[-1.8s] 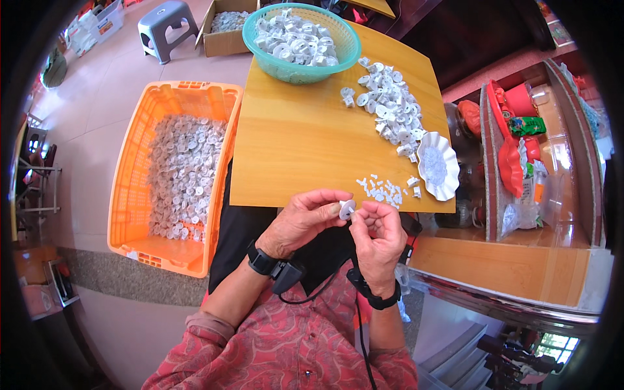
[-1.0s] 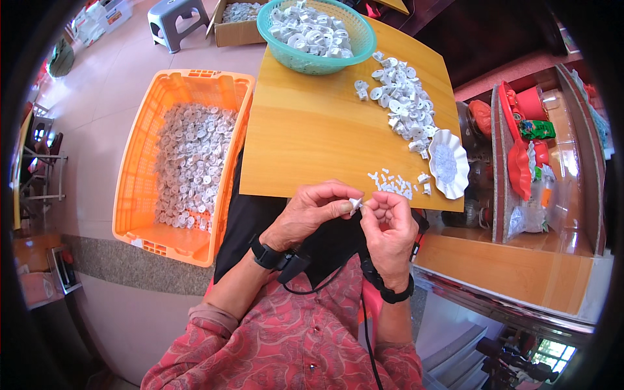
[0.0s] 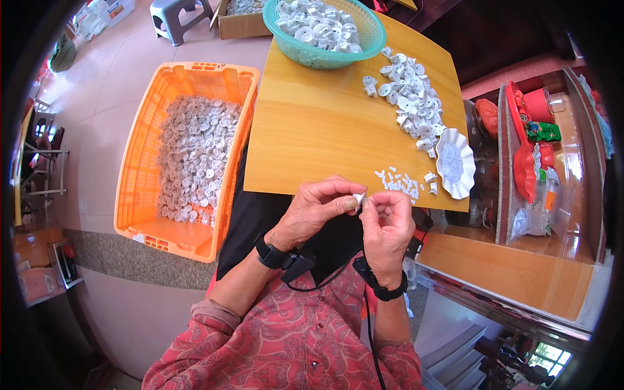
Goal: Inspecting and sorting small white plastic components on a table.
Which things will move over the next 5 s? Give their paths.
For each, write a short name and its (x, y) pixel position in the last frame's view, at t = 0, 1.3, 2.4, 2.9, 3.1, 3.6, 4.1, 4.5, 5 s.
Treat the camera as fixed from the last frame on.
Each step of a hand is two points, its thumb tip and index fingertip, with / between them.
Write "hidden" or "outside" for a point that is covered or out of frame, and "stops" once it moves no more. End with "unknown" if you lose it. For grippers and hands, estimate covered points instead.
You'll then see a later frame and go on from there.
round white plastic component: (358, 200) (359, 52) hidden hidden hidden hidden hidden hidden hidden
round white plastic component: (371, 90) (371, 90) (361, 145) (354, 179) (358, 191) (353, 190) (354, 193) stops
left hand: (352, 200)/(361, 189) (360, 57)/(352, 48) (361, 146)/(367, 142) (345, 173)/(356, 166) (350, 184)/(359, 176) (350, 197)/(354, 179) (350, 204)/(356, 180) (351, 204)/(358, 180) (353, 205)/(361, 185)
right hand: (366, 202)/(376, 197) (379, 203)/(384, 203) (376, 207)/(381, 198) (382, 203)/(387, 203) (385, 200)/(385, 199) (380, 190)/(382, 186) (370, 198)/(373, 190) (366, 202)/(373, 192) (362, 203)/(367, 194)

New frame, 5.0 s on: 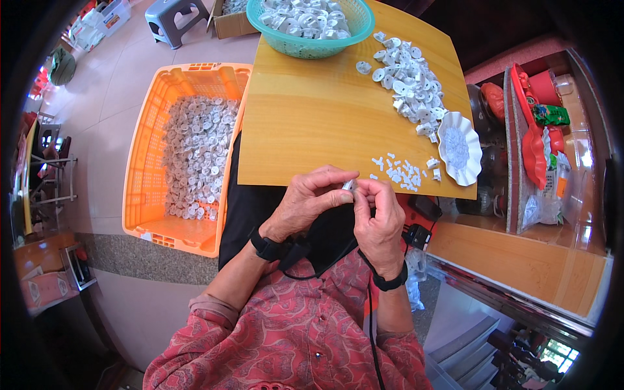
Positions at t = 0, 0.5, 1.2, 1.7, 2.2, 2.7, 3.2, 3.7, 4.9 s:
round white plastic component: (349, 186) (349, 184) (344, 95) hidden hidden hidden hidden hidden hidden
round white plastic component: hidden hidden hidden hidden hidden hidden (351, 123) (353, 168) (359, 182)
left hand: (349, 195)/(356, 174) (346, 193)/(354, 174) (341, 92)/(345, 89) (355, 81)/(351, 75) (380, 112)/(376, 102) (392, 120)/(398, 113) (349, 136)/(363, 118) (352, 180)/(360, 153) (355, 196)/(364, 167)
right hand: (359, 193)/(363, 182) (358, 193)/(364, 182) (368, 195)/(372, 191) (378, 192)/(382, 183) (368, 193)/(372, 186) (375, 194)/(378, 189) (374, 191)/(379, 189) (377, 181)/(377, 179) (369, 191)/(375, 191)

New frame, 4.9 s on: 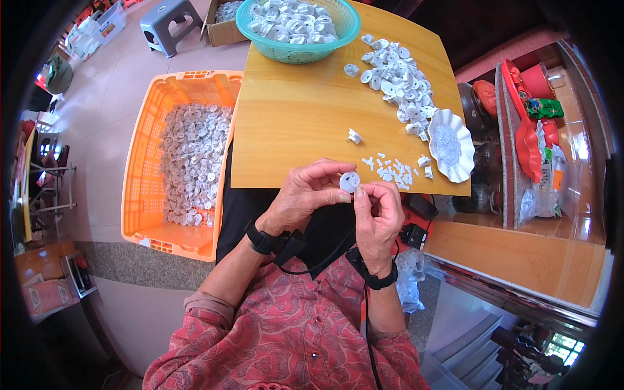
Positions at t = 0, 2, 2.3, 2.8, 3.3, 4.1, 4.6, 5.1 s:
round white plastic component: (349, 181) (331, 95) hidden hidden hidden hidden hidden hidden
round white plastic component: (354, 136) (354, 136) (354, 136) (347, 140) (340, 143) (345, 174) (345, 183) (346, 188)
left hand: (345, 195)/(353, 167) (336, 103)/(334, 88) (332, 26)/(314, 19) (355, 147)/(352, 135) (336, 145)/(336, 140) (334, 171)/(344, 162) (344, 200)/(349, 173) (344, 202)/(353, 178)
right hand: (359, 190)/(365, 190) (359, 196)/(361, 200) (362, 191)/(366, 191) (372, 186)/(372, 174) (368, 194)/(369, 178) (372, 186)/(367, 178) (362, 191)/(373, 182) (360, 194)/(373, 183)

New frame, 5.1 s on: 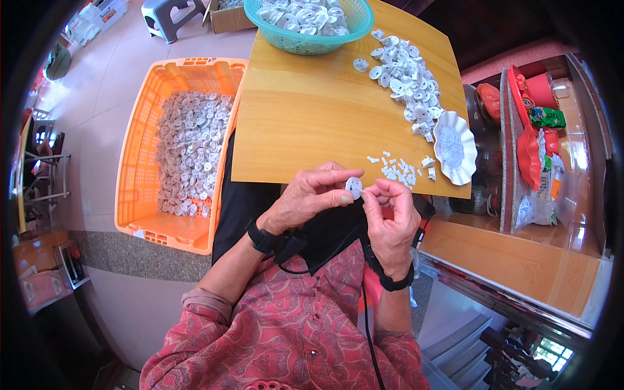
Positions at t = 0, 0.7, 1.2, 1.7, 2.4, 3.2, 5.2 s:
round white plastic component: (354, 187) (355, 187) (351, 183) (354, 184) (340, 127) hidden hidden
left hand: (349, 201)/(359, 176) (353, 198)/(367, 176) (345, 180)/(359, 171) (348, 187)/(363, 176) (335, 121)/(344, 119) (310, 129)/(318, 130) (322, 150)/(325, 146)
right hand: (365, 193)/(380, 183) (363, 195)/(373, 186) (364, 188)/(372, 180) (358, 189)/(366, 185) (363, 194)/(371, 192) outside/(235, 363) unknown

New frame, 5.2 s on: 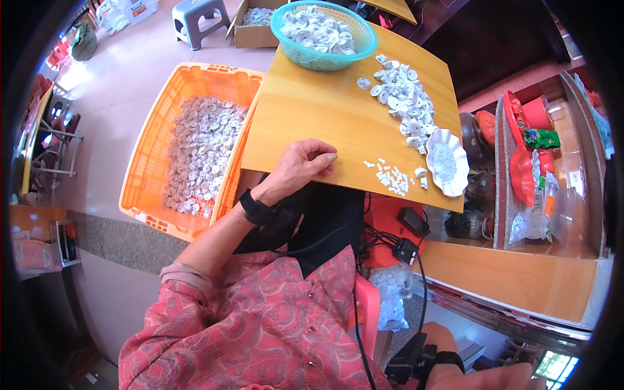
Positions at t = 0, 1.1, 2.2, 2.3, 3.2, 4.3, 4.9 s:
pile of white plastic components: (406, 100) (423, 104) (407, 121) (407, 122) (398, 122) (395, 124) (393, 122)
left hand: (334, 152)/(338, 151) (405, 119)/(404, 107) (428, 86)/(421, 74) (427, 86)/(422, 73) (408, 96)/(406, 93) (394, 103)/(398, 96) (360, 151)/(363, 150)

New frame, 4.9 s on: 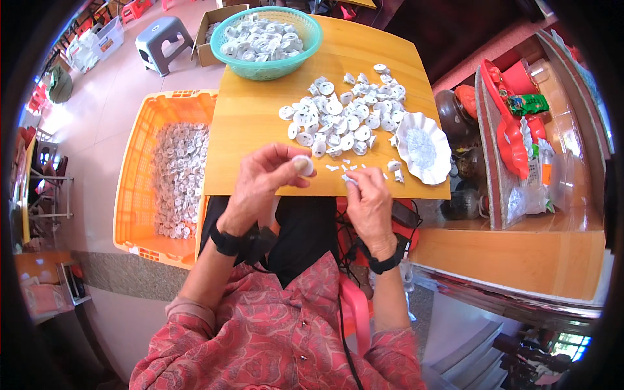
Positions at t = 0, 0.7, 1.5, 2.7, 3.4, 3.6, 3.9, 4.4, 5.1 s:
round white plastic component: (303, 166) (292, 193) (298, 189) (302, 193) (302, 194) (304, 194) (302, 193) (278, 76) hidden
left hand: (301, 159)/(307, 156) (290, 189)/(295, 183) (290, 192)/(299, 176) (297, 204)/(299, 184) (300, 207)/(298, 187) (300, 206)/(300, 187) (300, 204)/(299, 186) (274, 81)/(275, 73) (319, 150)/(316, 139)
right hand: (353, 183)/(353, 173) (341, 193)/(341, 176) (322, 196)/(326, 193) (310, 190)/(316, 194) (311, 195)/(315, 197) (313, 195)/(318, 198) (310, 191)/(314, 195) (319, 196)/(323, 199) (330, 193)/(332, 174)

